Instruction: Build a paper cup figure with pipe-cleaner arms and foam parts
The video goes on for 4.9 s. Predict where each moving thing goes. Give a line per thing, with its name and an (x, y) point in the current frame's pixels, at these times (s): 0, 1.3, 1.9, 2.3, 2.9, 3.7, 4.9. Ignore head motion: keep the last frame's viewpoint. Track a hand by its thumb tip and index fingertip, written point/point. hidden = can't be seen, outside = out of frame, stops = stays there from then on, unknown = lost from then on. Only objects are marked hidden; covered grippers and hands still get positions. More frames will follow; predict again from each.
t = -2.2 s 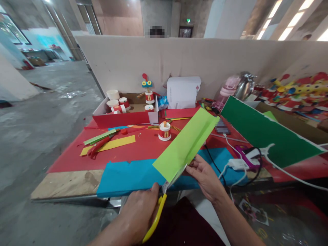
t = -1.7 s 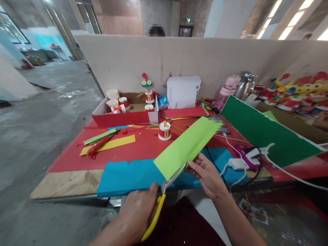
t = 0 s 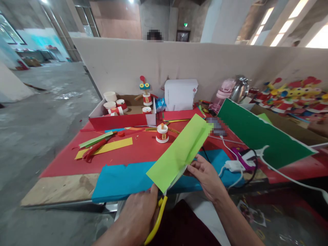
yellow-handled scissors: (163, 202) (165, 202) (165, 204) (165, 204) (165, 202) (159, 203) (164, 168)
wide lime green sheet: (179, 152) (180, 154) (182, 153) (181, 154) (186, 149) (178, 152) (176, 122)
left hand: (154, 206)/(155, 197) (155, 205)/(156, 201) (157, 208)/(159, 201) (157, 208)/(160, 201) (156, 203)/(157, 199) (150, 199)/(151, 199) (158, 168)/(161, 163)
right hand: (186, 164)/(185, 155) (188, 163)/(188, 156) (189, 166)/(187, 157) (188, 165)/(186, 157) (183, 170)/(184, 159) (182, 163)/(181, 153) (184, 128)/(182, 122)

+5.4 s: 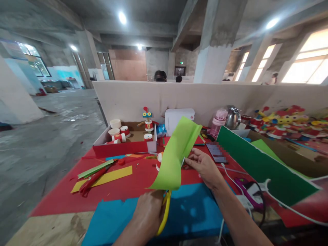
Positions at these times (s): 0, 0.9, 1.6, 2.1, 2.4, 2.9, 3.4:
yellow-handled scissors: (167, 202) (168, 204) (170, 206) (170, 208) (171, 209) stops
wide lime green sheet: (175, 153) (176, 156) (176, 159) (177, 160) (178, 162) (176, 164) (176, 164)
left hand: (160, 202)/(164, 194) (164, 203)/(165, 197) (164, 202)/(166, 196) (164, 203)/(167, 194) (165, 203)/(168, 191) (166, 201)/(168, 196) (166, 202)/(170, 197)
right hand: (182, 158)/(182, 151) (186, 156)/(184, 150) (186, 159)/(185, 152) (187, 159)/(184, 152) (189, 155)/(189, 149) (188, 159)/(187, 151) (188, 159)/(187, 152)

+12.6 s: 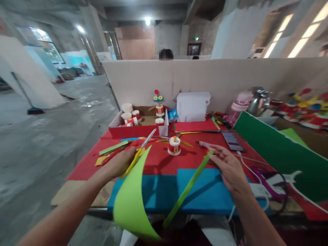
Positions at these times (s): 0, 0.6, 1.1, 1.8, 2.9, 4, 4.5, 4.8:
wide lime green sheet: hidden (120, 212) (120, 212) (128, 209) (134, 211) (141, 130) (137, 150) (137, 150)
narrow lime green strip: (189, 187) (186, 204) (185, 204) (186, 205) (167, 174) (171, 170) (171, 175) (171, 175)
right hand: (207, 153)/(208, 146) (201, 167)/(202, 162) (200, 167)/(201, 163) (201, 168)/(202, 164) (184, 151)/(187, 149) (191, 151)/(196, 149) (191, 153)/(198, 145) (154, 188)/(154, 160)

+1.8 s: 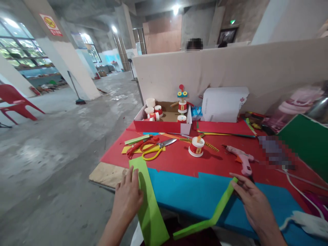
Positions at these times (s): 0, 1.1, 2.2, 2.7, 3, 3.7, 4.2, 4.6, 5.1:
wide lime green sheet: (148, 202) (153, 205) (170, 129) (165, 148) stops
narrow lime green strip: (214, 220) (192, 179) (196, 176) (198, 182) (198, 182) (198, 182) (198, 182) (198, 182) (198, 172)
left hand: (136, 187)/(136, 171) (138, 188)/(139, 170) (147, 125)/(155, 115) (158, 111)/(161, 103) (138, 102)/(144, 96) (142, 114)/(146, 110) (148, 117)/(153, 114) (168, 123)/(169, 124) (179, 166)/(179, 166)
right hand: (231, 179)/(230, 174) (209, 156)/(213, 154) (218, 156)/(224, 155) (218, 159)/(228, 151) (177, 191)/(178, 161) (175, 212)/(169, 184) (172, 209)/(164, 189) (202, 180)/(194, 177) (199, 174)/(199, 162)

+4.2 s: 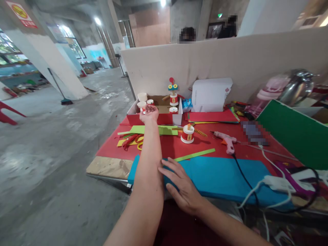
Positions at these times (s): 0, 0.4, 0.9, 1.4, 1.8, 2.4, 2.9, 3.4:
narrow lime green strip: (189, 156) (189, 156) (188, 152) (186, 145) (185, 152) (186, 147) (184, 142) (177, 136)
paper cup figure with pipe-cleaner arms: (188, 135) (188, 135) (188, 135) (188, 135) (188, 135) (188, 131) (187, 127) (187, 128)
left hand: (142, 110)/(146, 106) (160, 113)/(161, 114) (173, 152)/(173, 153) (167, 145)/(167, 146) (172, 150)/(172, 151) (174, 148)/(175, 148) (173, 142)/(173, 142) (160, 131)/(162, 130)
right hand: (167, 183)/(160, 169) (193, 160)/(186, 159) (191, 157)/(191, 147) (193, 153)/(192, 146) (191, 146)/(190, 146) (184, 135)/(192, 133) (187, 133)/(194, 128) (183, 149)/(180, 140)

